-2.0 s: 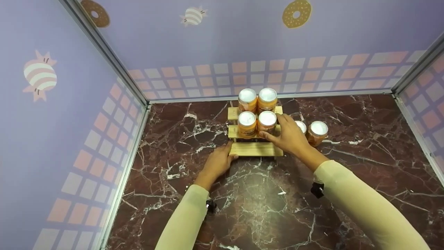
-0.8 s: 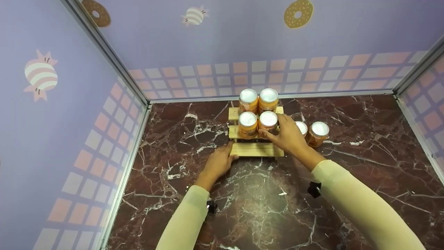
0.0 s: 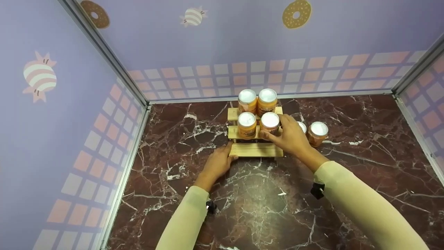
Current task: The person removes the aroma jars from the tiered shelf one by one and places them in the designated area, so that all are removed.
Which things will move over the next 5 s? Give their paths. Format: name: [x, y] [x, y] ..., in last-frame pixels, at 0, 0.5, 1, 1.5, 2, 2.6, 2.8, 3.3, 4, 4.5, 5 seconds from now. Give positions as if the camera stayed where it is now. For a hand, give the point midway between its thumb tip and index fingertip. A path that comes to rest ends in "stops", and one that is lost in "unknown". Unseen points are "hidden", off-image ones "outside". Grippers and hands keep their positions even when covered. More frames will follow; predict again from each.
orange aroma jar with white lid: [269, 124] [272, 125] [277, 126] [281, 128] [285, 130] [290, 134] [292, 135] [295, 141] [297, 144] stops
right hand: [266, 122] [269, 123] [273, 124] [277, 126] [281, 128] [286, 132] [288, 134] [291, 139] [294, 142] stops

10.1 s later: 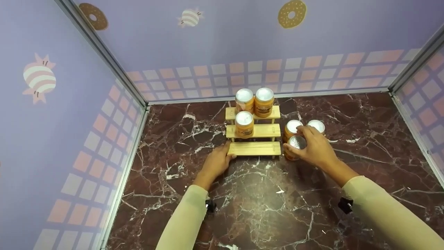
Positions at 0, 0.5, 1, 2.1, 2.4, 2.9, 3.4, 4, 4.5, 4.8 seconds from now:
right hand: [289, 135] [283, 133] [275, 131] [255, 128] [251, 127] [246, 125] [244, 122] stops

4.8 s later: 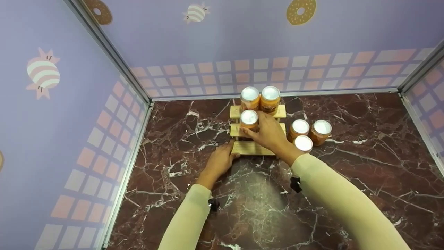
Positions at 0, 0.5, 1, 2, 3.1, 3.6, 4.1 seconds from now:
orange aroma jar with white lid: [249, 122] [251, 122] [254, 123] [267, 126] [288, 124] [300, 123] [309, 124]
right hand: [246, 119] [247, 119] [251, 121] [263, 122] [283, 123] [296, 121] [305, 122]

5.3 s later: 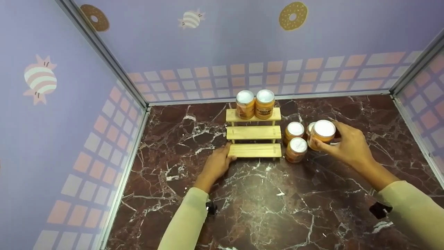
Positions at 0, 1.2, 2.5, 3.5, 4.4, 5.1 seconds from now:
orange aroma jar with white lid: [322, 133] [320, 144] [317, 149] stops
right hand: [319, 130] [316, 141] [314, 146] stops

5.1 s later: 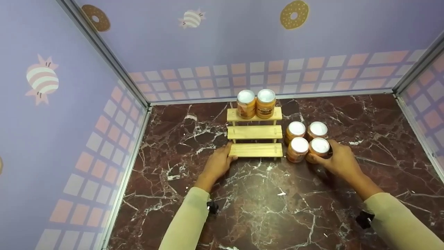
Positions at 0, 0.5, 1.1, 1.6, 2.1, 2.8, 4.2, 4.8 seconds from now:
right hand: [315, 147] [316, 147] [315, 147] [315, 147] [315, 147] [315, 147] [321, 140] [319, 132]

